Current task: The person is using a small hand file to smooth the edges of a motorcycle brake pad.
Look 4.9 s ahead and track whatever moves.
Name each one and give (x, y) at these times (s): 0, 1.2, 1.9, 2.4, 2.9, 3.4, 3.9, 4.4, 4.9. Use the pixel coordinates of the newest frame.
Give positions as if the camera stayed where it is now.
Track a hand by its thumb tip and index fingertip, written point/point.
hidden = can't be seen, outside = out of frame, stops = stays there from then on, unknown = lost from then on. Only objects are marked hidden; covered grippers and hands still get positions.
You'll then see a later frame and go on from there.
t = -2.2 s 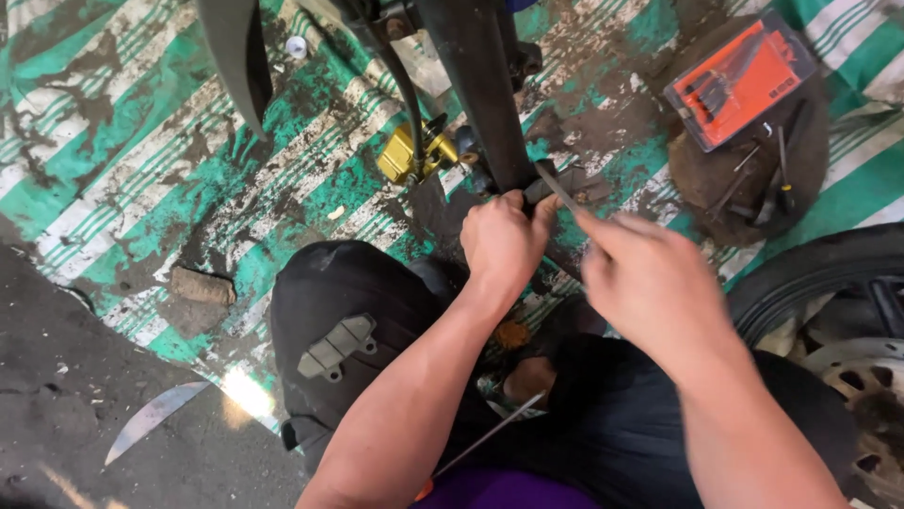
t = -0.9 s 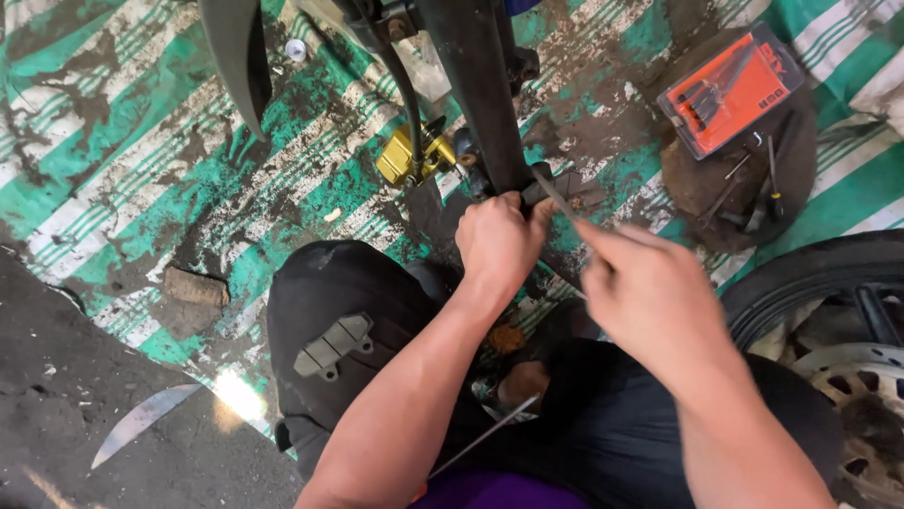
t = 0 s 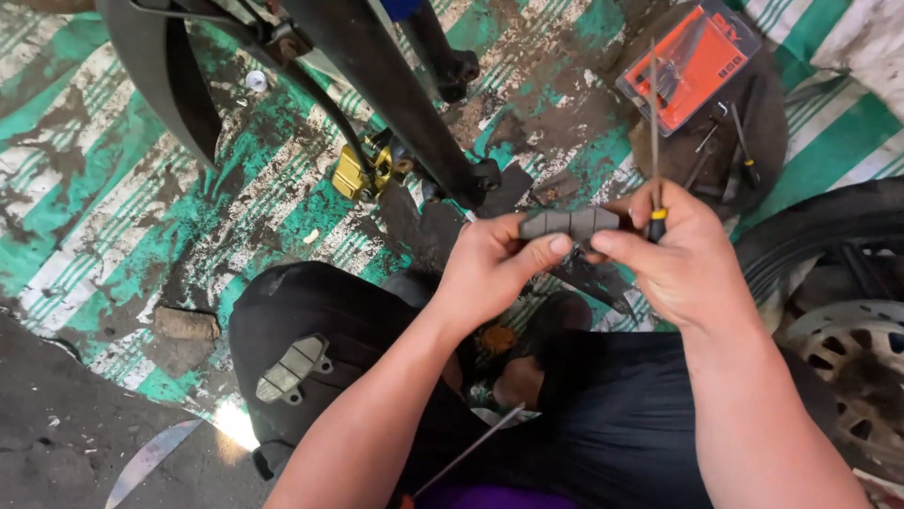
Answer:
small hand file with black and yellow handle: (655, 148) (663, 153) (517, 200) (488, 163) (482, 159) (485, 156) (539, 201) (527, 203) (525, 193)
grey grooved brake pad: (569, 225) (569, 236) (488, 171) stops
left hand: (561, 247)/(564, 245) (562, 250)/(557, 241) (487, 183)/(476, 198) (488, 190)/(484, 187) (490, 186)/(483, 195) (486, 189)/(481, 193) (492, 187)/(483, 195) stops
right hand: (608, 245)/(641, 229) (611, 262)/(648, 237) (549, 262)/(531, 210) (525, 223)/(504, 175) (519, 208)/(486, 169) (525, 211)/(502, 167) (579, 237)/(556, 206) (571, 254)/(552, 223) (575, 247)/(553, 216)

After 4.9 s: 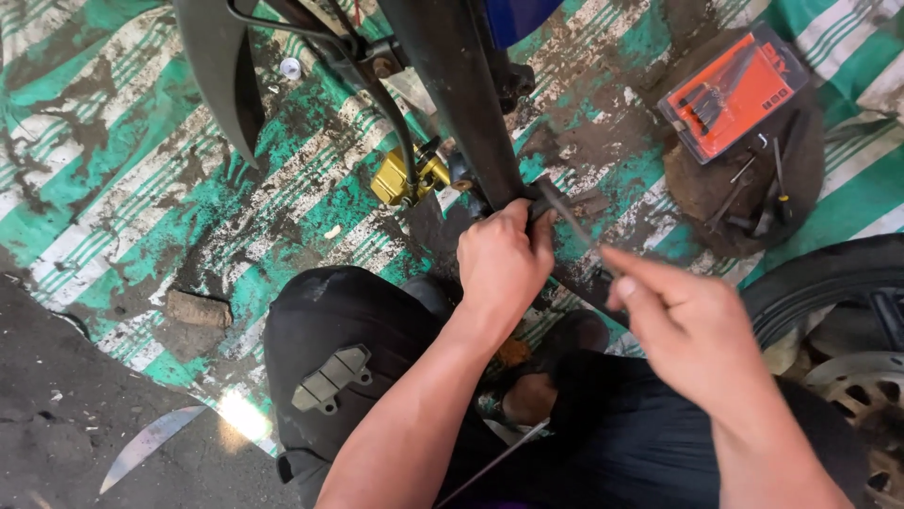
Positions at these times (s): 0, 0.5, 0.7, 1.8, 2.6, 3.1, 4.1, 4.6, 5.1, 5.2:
small hand file with black and yellow handle: (579, 229) (569, 232) (541, 197) (577, 223) (579, 242) (569, 238) (662, 200) (671, 198) (664, 199) (663, 199)
grey grooved brake pad: (538, 206) (537, 207) (532, 208) (535, 204) (537, 206) (535, 208) (592, 268) (597, 278) stops
left hand: (540, 218)/(528, 230) (538, 214)/(530, 214) (540, 214)/(529, 221) (539, 210)/(532, 224) (537, 217)/(532, 226) (540, 213)/(529, 224) (582, 276)/(585, 278) (591, 296)/(592, 292) stops
right hand: (630, 292)/(608, 256) (606, 289)/(580, 258) (579, 247)/(557, 218) (618, 273)/(591, 245) (617, 304)/(592, 258) (594, 291)/(576, 256) (650, 279)/(644, 266) (665, 284)/(656, 264) stops

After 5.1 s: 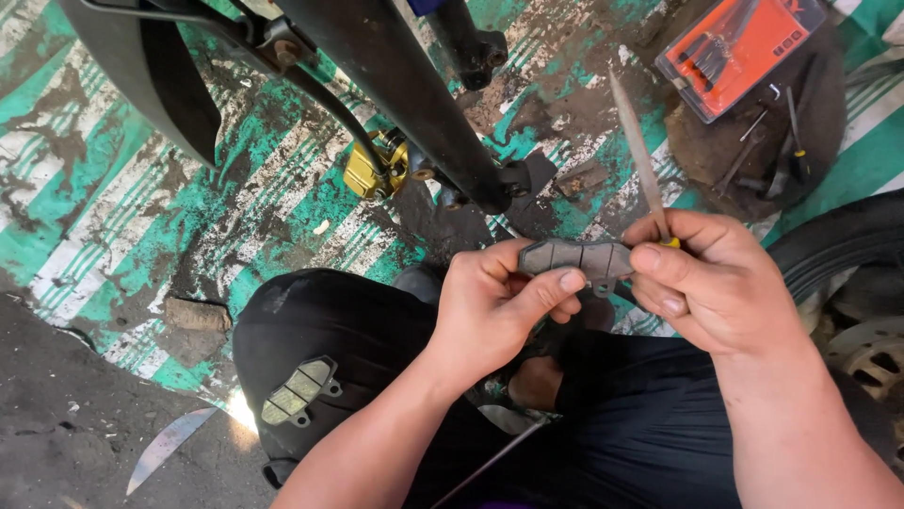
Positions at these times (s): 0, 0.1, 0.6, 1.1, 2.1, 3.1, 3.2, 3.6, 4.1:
small hand file with black and yellow handle: (646, 173) (646, 173) (653, 169) (635, 167) (625, 182) (623, 184) (608, 183) (556, 222) (555, 225)
grey grooved brake pad: (576, 260) (577, 260) (575, 261) (568, 256) (562, 253) (557, 252) (527, 225) (493, 201) (492, 199)
left hand: (573, 283)/(571, 279) (572, 282)/(567, 279) (570, 284)/(572, 269) (564, 279)/(563, 271) (559, 271)/(557, 269) (560, 266)/(554, 262) (534, 238)/(533, 247) (499, 208)/(495, 216) (499, 209)/(493, 213)
right hand: (650, 258)/(636, 242) (650, 258)/(635, 242) (649, 265)/(636, 243) (640, 256)/(626, 238) (626, 247)/(609, 241) (613, 248)/(595, 237) (602, 236)/(594, 229) (598, 289)/(576, 234) (598, 286)/(577, 246)

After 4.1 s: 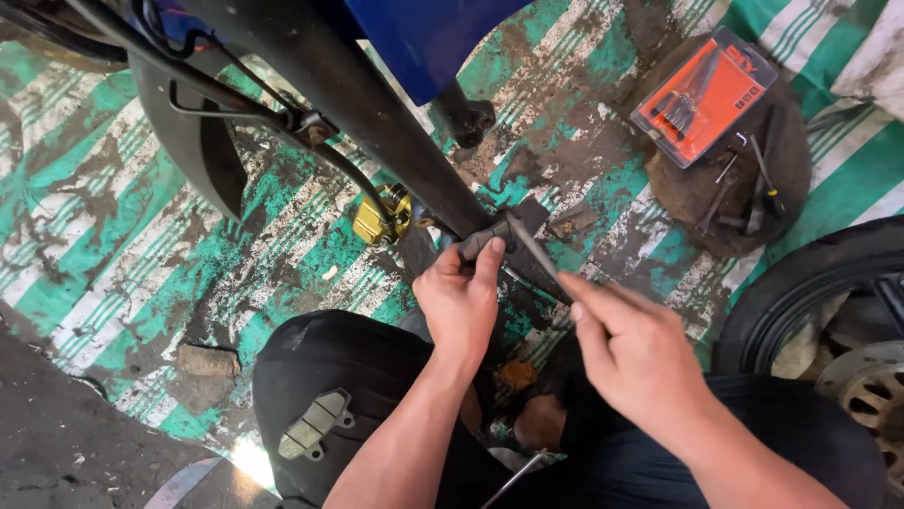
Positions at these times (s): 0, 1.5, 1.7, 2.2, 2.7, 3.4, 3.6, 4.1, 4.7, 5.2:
small hand file with black and yellow handle: (544, 260) (540, 226) (526, 235) (511, 218) (510, 201) (535, 200) (623, 154) (781, 143) (754, 129) (662, 168)
grey grooved brake pad: (487, 238) (486, 238) (485, 240) (485, 236) (488, 232) (497, 232) (523, 240) (670, 401) (611, 293) (247, 357)
left hand: (494, 247)/(489, 251) (494, 243)/(494, 258) (499, 243)/(497, 259) (499, 240)/(496, 259) (495, 236)/(493, 253) (502, 236)/(495, 249) (527, 254)/(517, 261) (658, 411)/(638, 389) (601, 302)/(595, 296) (258, 357)/(256, 357)
right hand: (586, 315)/(565, 279) (589, 268)/(559, 246) (570, 274)/(541, 255) (553, 247)/(522, 231) (555, 234)/(530, 220) (560, 235)/(536, 215) (614, 208)/(620, 205) (729, 200)/(726, 207) (724, 196)/(703, 195) (644, 212)/(652, 222)

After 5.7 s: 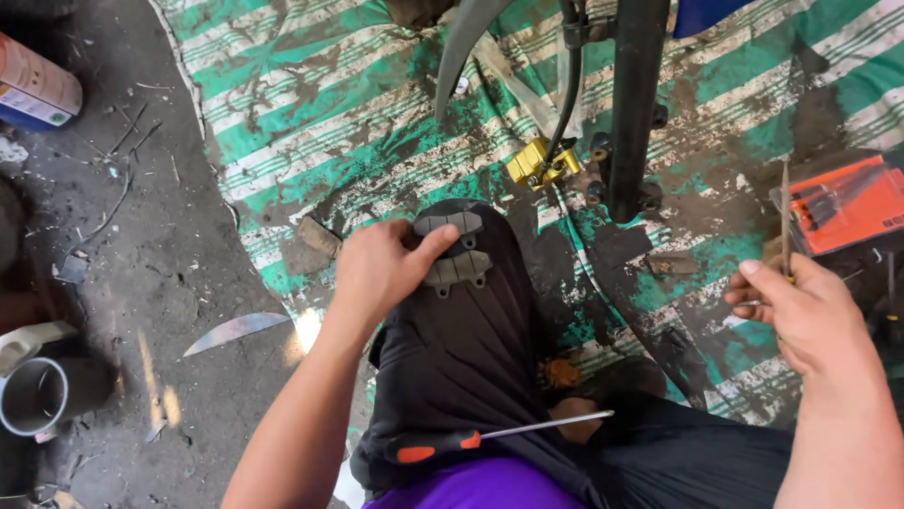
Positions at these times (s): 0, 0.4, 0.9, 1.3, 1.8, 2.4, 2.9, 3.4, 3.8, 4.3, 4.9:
small hand file with black and yellow handle: (785, 233) (783, 239) (805, 243) (841, 255) (827, 250) (825, 249) (806, 227) (711, 246) (792, 270) (698, 254) (693, 250)
grey grooved brake pad: (456, 270) (457, 273) (692, 279) (727, 270) (716, 265) (721, 262) (703, 251) (655, 223) (656, 219) stops
left hand: (452, 231)/(403, 264) (446, 296)/(421, 275) (670, 298)/(653, 267) (701, 280)/(686, 250) (688, 278)/(677, 248) (698, 281)/(678, 262) (686, 266)/(674, 271) (643, 236)/(621, 255) (648, 235)/(617, 256) (650, 232)/(614, 255) (651, 228)/(620, 250)
right hand: (755, 267)/(751, 274) (749, 269)/(748, 280) (719, 305)/(761, 306) (745, 308)/(793, 313) (744, 310)/(784, 304) (760, 301)/(782, 304) (734, 282)/(760, 290) (696, 282)/(694, 293) (797, 305)/(769, 296) (703, 301)/(701, 261) (715, 296)/(700, 267)

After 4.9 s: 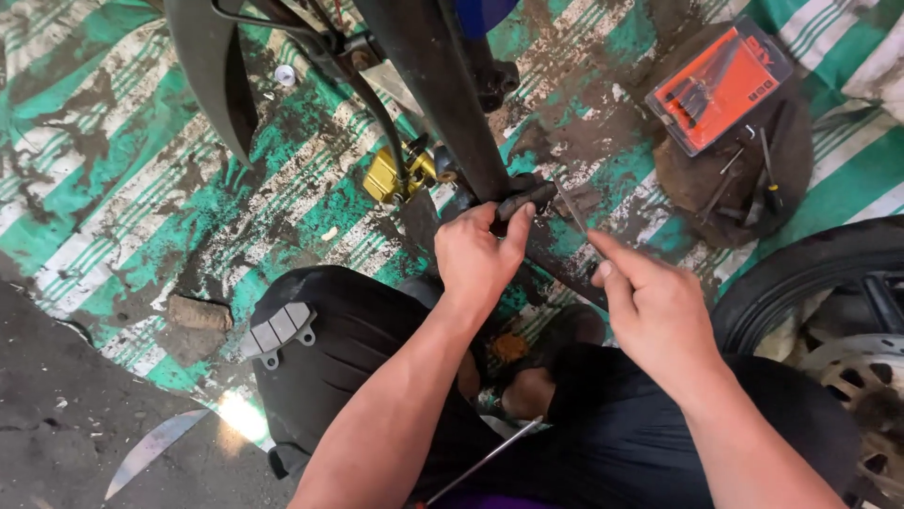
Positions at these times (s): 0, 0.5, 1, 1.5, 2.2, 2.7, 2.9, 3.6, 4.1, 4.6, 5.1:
small hand file with black and yellow handle: (578, 221) (570, 219) (552, 171) (528, 177) (523, 175) (556, 222) (521, 182) (515, 180) (562, 213) (574, 214) (521, 169)
right hand: (614, 268)/(591, 237) (606, 268)/(576, 237) (596, 213)/(577, 180) (572, 221)/(549, 193) (561, 204)/(536, 200) (606, 277)/(580, 243) (558, 224)/(536, 197) (550, 213)/(532, 207) (607, 264)/(581, 232) (621, 268)/(597, 230) (553, 194)/(537, 189)

